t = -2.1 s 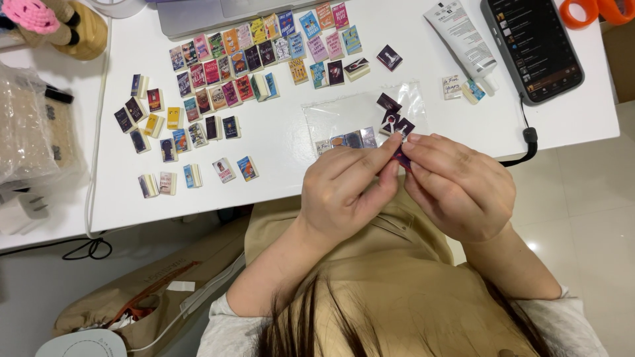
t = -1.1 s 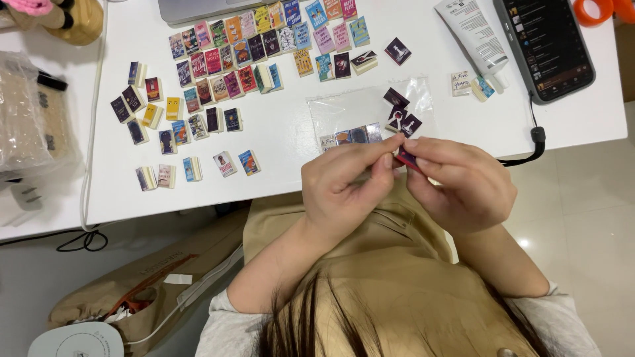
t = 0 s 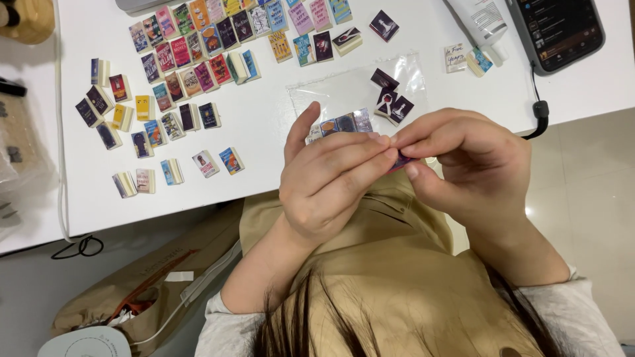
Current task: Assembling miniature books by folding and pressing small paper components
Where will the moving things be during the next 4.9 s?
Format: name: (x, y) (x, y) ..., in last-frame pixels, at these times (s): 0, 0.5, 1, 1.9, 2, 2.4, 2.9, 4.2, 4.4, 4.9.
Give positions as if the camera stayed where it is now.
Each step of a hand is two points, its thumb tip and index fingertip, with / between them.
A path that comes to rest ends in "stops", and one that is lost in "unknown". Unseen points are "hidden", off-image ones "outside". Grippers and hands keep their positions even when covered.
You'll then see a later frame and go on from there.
miniature book with dark purple and red cover: (400, 161) (399, 158) (400, 155) (401, 146) (401, 145) (388, 150) (381, 150) stops
left hand: (375, 163)/(393, 151) (373, 157)/(394, 148) (373, 156)/(395, 146) (378, 147)/(396, 136) (376, 148)/(394, 135) (379, 149)/(390, 142) (376, 152)/(374, 140) stops
right hand: (403, 164)/(412, 157) (400, 161)/(411, 152) (398, 158)/(414, 154) (394, 152)/(412, 145) (393, 151)/(411, 144) (399, 154)/(406, 150) (397, 163)/(391, 163) (399, 162)/(390, 158) (398, 159)/(389, 155) (397, 166)/(388, 160)

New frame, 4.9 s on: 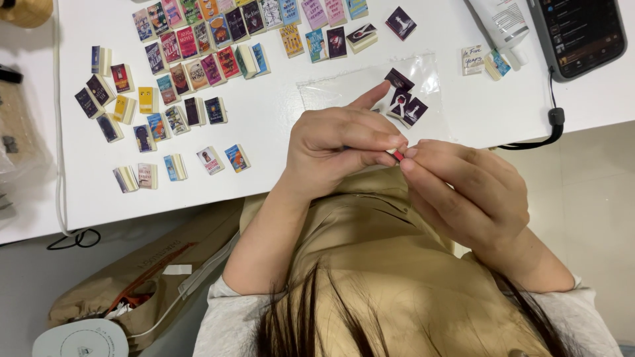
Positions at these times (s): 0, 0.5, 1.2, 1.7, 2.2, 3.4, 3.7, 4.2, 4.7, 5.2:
miniature book with dark purple and red cover: (398, 155) (400, 163) (404, 162) (404, 166) (404, 161) (413, 167) (415, 173) stops
left hand: (392, 160)/(396, 146) (390, 163)/(398, 154) (393, 164)/(402, 155) (395, 168)/(401, 157) (392, 163)/(400, 155) (394, 164)/(407, 163) (395, 168)/(407, 169) (396, 173)/(409, 172) stops
right hand: (413, 173)/(405, 167) (411, 181)/(408, 175) (407, 175)/(411, 171) (409, 177)/(415, 171) (409, 171)/(411, 168) (417, 178)/(424, 172) (418, 185)/(429, 179) (419, 190)/(425, 178) stops

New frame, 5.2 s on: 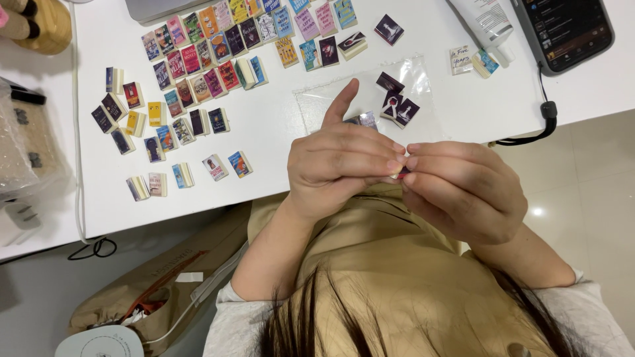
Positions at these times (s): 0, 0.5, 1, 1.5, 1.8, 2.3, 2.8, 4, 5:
miniature book with dark purple and red cover: (403, 173) (407, 172) (404, 165) (400, 164) (399, 156) (402, 158) (403, 160) (396, 153) (395, 157)
left hand: (381, 170)/(394, 170) (379, 172)/(396, 171) (386, 169)/(392, 166) (383, 158)/(398, 162) (390, 153)/(394, 155) (383, 155)/(389, 156) (383, 155)/(398, 156) (379, 146)/(395, 149) (381, 150)/(393, 153)
right hand: (409, 189)/(411, 175) (414, 182)/(415, 177) (415, 174)/(425, 165) (402, 160)/(407, 158) (410, 142)/(404, 148) (418, 161)/(410, 149) (404, 162)/(410, 156) (395, 155)/(406, 148) (394, 158)/(402, 152)

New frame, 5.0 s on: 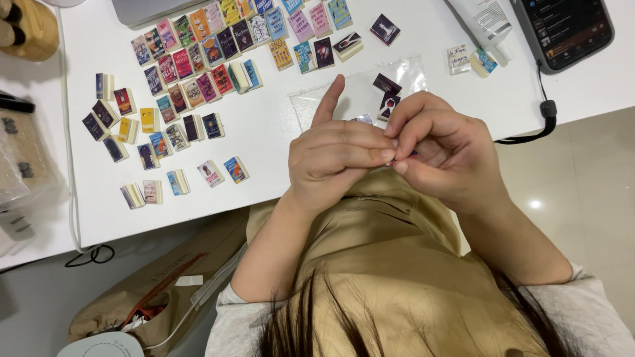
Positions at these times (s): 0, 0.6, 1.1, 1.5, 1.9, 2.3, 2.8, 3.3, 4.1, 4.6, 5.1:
miniature book with dark purple and red cover: (393, 162) (396, 162) (394, 159) (396, 162) (395, 163) (394, 159) (397, 161) (392, 157) (386, 154) (392, 139) (399, 153)
left hand: (379, 155)/(391, 158) (376, 155)/(389, 160) (378, 154)/(390, 157) (376, 157)/(385, 159) (375, 158)/(385, 163) (377, 155)/(388, 159) (374, 155)/(386, 161) (376, 155)/(384, 157) (372, 149)/(378, 152) (382, 151)/(377, 137) (378, 151)/(373, 156)
right hand: (392, 162)/(400, 156) (395, 162)/(399, 156) (390, 161)/(399, 156) (400, 162)/(396, 156) (399, 159)/(398, 158) (391, 158)/(397, 154) (395, 160)/(395, 154) (388, 159)/(396, 153) (391, 156)/(391, 144) (404, 131)/(404, 135) (419, 141)/(411, 148)

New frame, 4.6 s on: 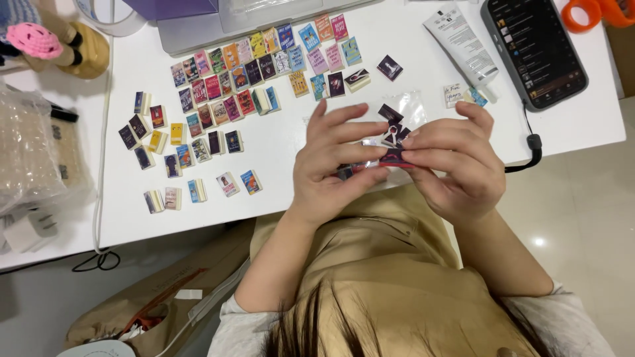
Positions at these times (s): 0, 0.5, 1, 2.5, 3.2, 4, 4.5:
miniature book with dark purple and red cover: (396, 159) (402, 171) (421, 168) (401, 198) (395, 185) (399, 190) (401, 189)
left hand: (387, 168)/(383, 155) (384, 167)/(379, 172) (357, 187)/(331, 191) (402, 213)/(397, 164) (396, 187)/(392, 175) (376, 183)/(385, 194) (385, 180)/(385, 189)
right hand: (407, 152)/(407, 156) (420, 161)/(413, 167) (439, 160)/(435, 166) (416, 182)/(398, 183) (410, 186)/(395, 132) (403, 195)/(386, 176) (412, 194)/(391, 170)

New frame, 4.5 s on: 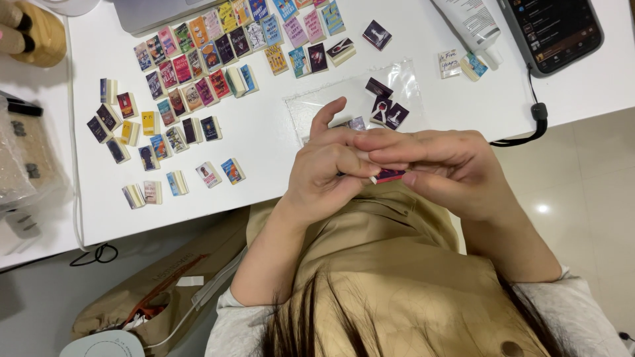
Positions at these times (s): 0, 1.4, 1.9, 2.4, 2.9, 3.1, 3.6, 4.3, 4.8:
miniature book with dark purple and red cover: (387, 175) (384, 162) (383, 162) (385, 159) (375, 160) (377, 159) (382, 146) (383, 151) (379, 153)
left hand: (371, 164)/(370, 174) (364, 150)/(369, 166) (366, 150)/(370, 165) (363, 147)/(367, 164) (361, 154)/(353, 162) (367, 158)/(355, 161) (375, 144)/(379, 132) (368, 146)/(375, 143) (371, 149)/(374, 150)
right hand: (398, 179)/(374, 155) (381, 169)/(367, 149) (381, 171)/(368, 149) (379, 168)/(368, 150) (378, 172)/(379, 145) (388, 165)/(385, 152) (395, 159)/(397, 161) (393, 157)/(395, 158) (386, 165)/(392, 170)

